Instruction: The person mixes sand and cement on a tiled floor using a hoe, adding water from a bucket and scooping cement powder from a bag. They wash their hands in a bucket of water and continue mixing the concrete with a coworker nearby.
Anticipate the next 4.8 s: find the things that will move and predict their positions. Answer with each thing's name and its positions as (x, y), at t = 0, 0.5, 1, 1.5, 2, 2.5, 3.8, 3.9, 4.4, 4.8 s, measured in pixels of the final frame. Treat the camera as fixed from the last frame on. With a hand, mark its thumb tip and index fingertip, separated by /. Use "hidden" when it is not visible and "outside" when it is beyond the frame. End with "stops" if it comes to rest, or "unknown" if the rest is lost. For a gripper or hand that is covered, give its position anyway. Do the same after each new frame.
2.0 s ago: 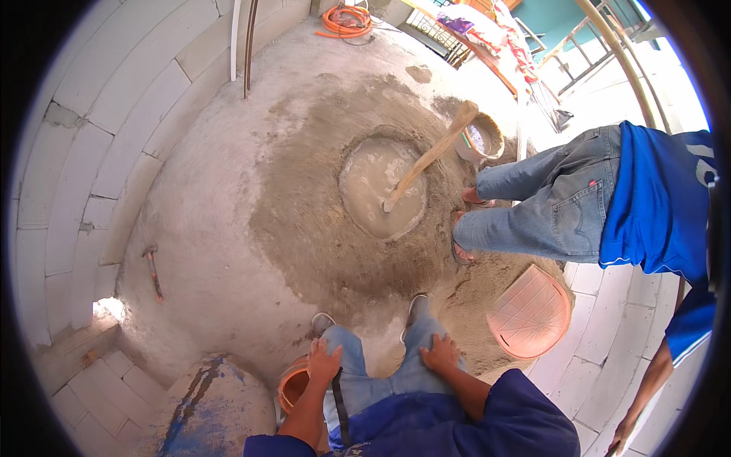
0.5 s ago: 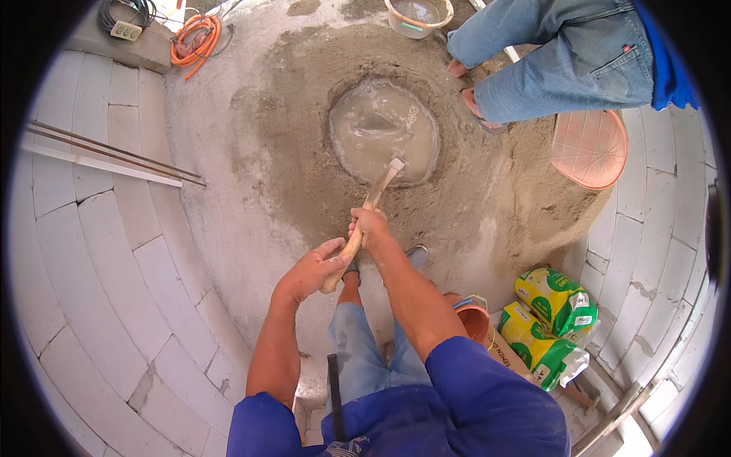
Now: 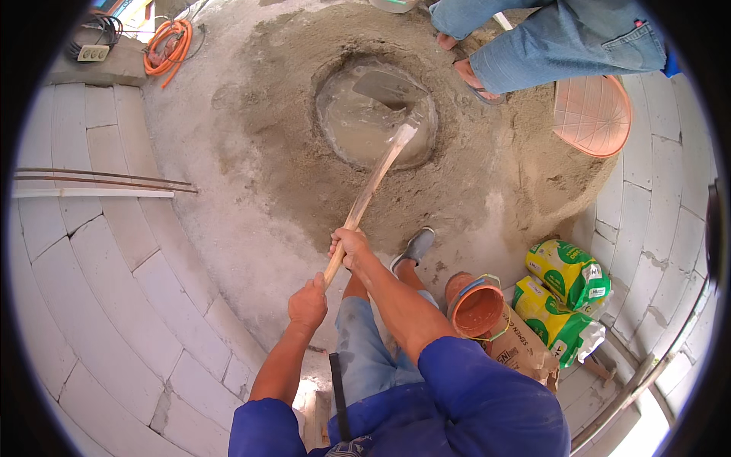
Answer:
hoe with wooden handle: (372, 186) (424, 224) (498, 232) (457, 233) (447, 237) (387, 216) (402, 250) (401, 250) (442, 240) (420, 206)
left hand: (322, 297)/(319, 279) (337, 363)/(336, 338) (471, 297)/(470, 282) (440, 311)/(433, 305) (417, 323)/(409, 312) (289, 335)/(287, 316) (371, 338)/(355, 327) (372, 338)/(357, 325) (392, 363)/(373, 329) (326, 318)/(325, 287)
right hand: (333, 233)/(336, 234) (364, 287)/(369, 294) (479, 246)/(478, 250) (444, 239)/(446, 242) (430, 237)/(429, 241) (354, 233)/(359, 235) (383, 256)/(381, 259) (381, 255)/(379, 259) (416, 246)/(415, 250) (392, 211)/(394, 216)

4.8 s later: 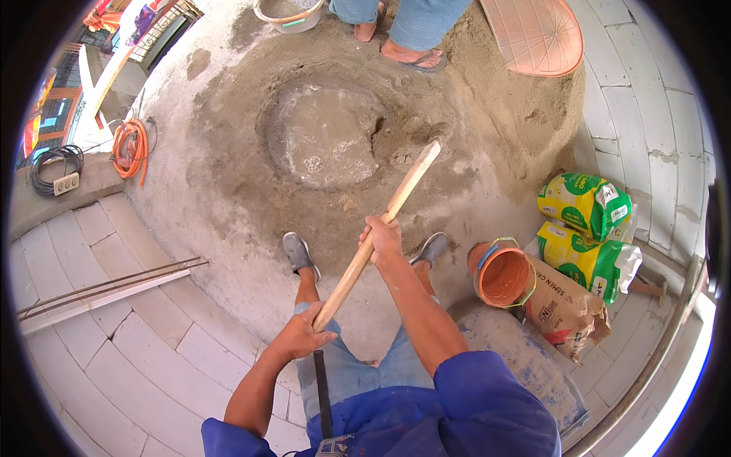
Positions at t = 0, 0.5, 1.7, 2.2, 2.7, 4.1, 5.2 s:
hoe with wooden handle: (399, 200) (459, 198) (433, 264) (436, 268) (432, 252) (397, 242) (431, 266)
left hand: (335, 337)/(328, 308) (365, 311)/(365, 288) (338, 331)/(314, 315) (313, 313)/(294, 299) (283, 338)/(285, 328) (266, 330)/(266, 319) (282, 340)/(277, 324)
right hand: (368, 217)/(372, 221) (426, 211)/(429, 216) (439, 296)/(438, 289) (436, 310)/(437, 304) (431, 294)/(431, 286) (430, 275)/(428, 273) (444, 325)/(441, 331)

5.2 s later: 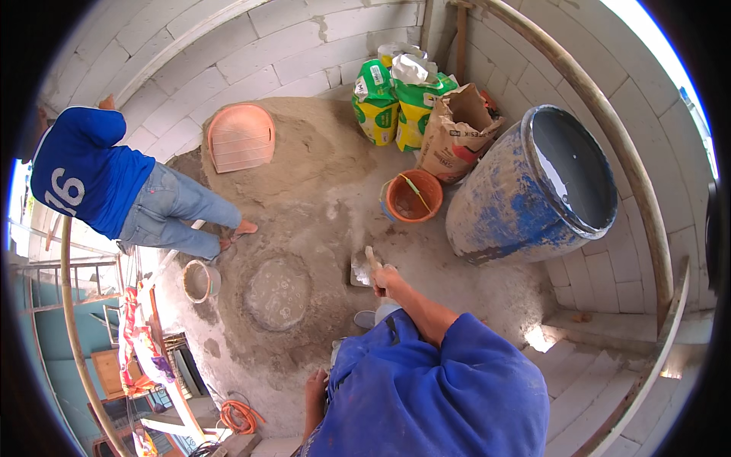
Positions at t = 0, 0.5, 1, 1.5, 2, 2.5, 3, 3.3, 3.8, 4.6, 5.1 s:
hoe with wooden handle: (372, 262) (355, 264) stops
left hand: (323, 370)/(324, 370) (323, 381)/(327, 385) (297, 366)/(299, 365) (486, 154)/(479, 145) (566, 152)/(561, 155) (544, 166)/(538, 167) (574, 155)/(569, 155) (589, 183)/(589, 181) (587, 150)/(582, 147) (571, 168)/(579, 162) (581, 162)/(582, 165)
right hand: (370, 275)/(372, 278) (369, 274)/(375, 275) (475, 219)/(462, 218) (592, 162)/(574, 155) (574, 154)/(569, 154) (569, 141)/(563, 140) (576, 157)/(564, 152) (575, 160)/(565, 156) (580, 151)/(570, 148) (570, 129)/(558, 129) (580, 156)/(570, 154)

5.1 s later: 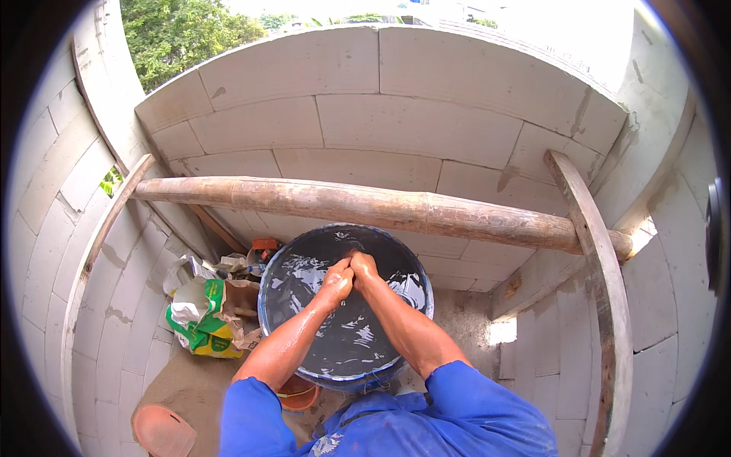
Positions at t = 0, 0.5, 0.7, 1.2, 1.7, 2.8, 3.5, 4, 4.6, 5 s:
left hand: (349, 268)/(355, 263) (355, 258)/(353, 261) (350, 253)/(347, 265) (341, 259)/(329, 267) (269, 258)/(245, 237) (315, 411)/(312, 412) (391, 451)/(370, 440) outside/(392, 445) (419, 454)/(396, 440) (419, 455)/(399, 445)
right hand: (350, 248)/(342, 256) (341, 287)/(338, 279) (340, 297)/(331, 283) (376, 277)/(394, 276) (374, 291)/(373, 281) (490, 281)/(478, 277) (448, 434)/(455, 429) outside/(457, 449) (455, 451)/(458, 447) (458, 449)/(459, 446)

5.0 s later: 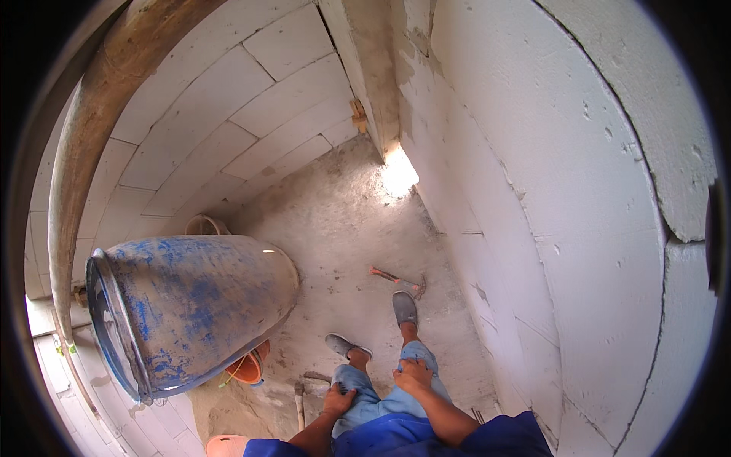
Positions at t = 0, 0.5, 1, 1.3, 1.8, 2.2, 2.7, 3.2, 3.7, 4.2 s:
left hand: (356, 391)/(335, 382) (376, 389)/(365, 385) (390, 404)/(381, 400) (393, 427)/(390, 426) (389, 432)/(386, 427) (389, 421)/(387, 417) (394, 419)/(393, 415) (394, 421)/(394, 417) (395, 419)/(393, 414) (402, 421)/(395, 417)
right hand: (395, 371)/(402, 362) (430, 353)/(436, 344) (464, 344)/(465, 344) (454, 328)/(454, 327) (437, 337)/(439, 335) (443, 334)/(445, 330) (445, 333)/(448, 328) (440, 333)/(443, 326) (439, 330)/(441, 322) (434, 341)/(438, 333)

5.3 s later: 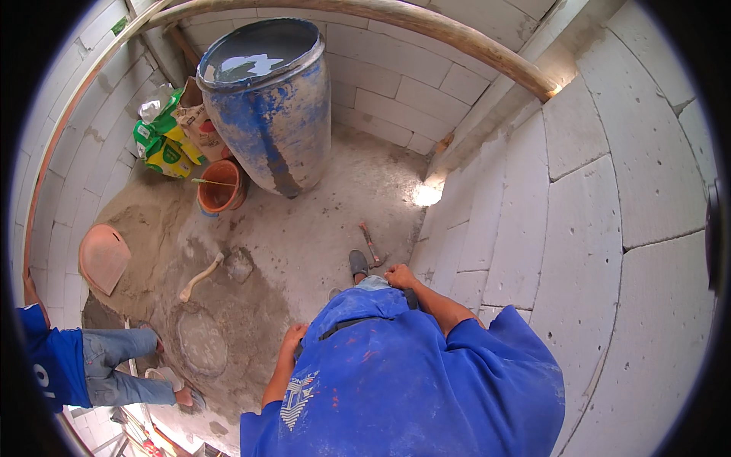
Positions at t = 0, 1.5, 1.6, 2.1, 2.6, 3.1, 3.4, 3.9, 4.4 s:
hoe with wooden handle: (202, 275) (202, 275) (202, 275) (202, 275) (195, 269) (187, 251) (164, 250) (139, 286) (136, 322)
left hand: (306, 324)/(307, 329) (297, 323)/(306, 329) (299, 324)/(306, 330) (199, 323)/(216, 325) (213, 280)/(217, 287) (190, 245)/(194, 254) (171, 234)/(178, 242) (148, 249)/(154, 253) (133, 277)/(138, 281)
right hand: (382, 274)/(385, 273) (304, 218)/(307, 220) (295, 216)/(297, 217) (277, 223)/(281, 225) (219, 251)/(226, 252) (205, 263)/(211, 262) (182, 256)/(183, 253) (145, 287)/(145, 284) (140, 316)/(140, 316)

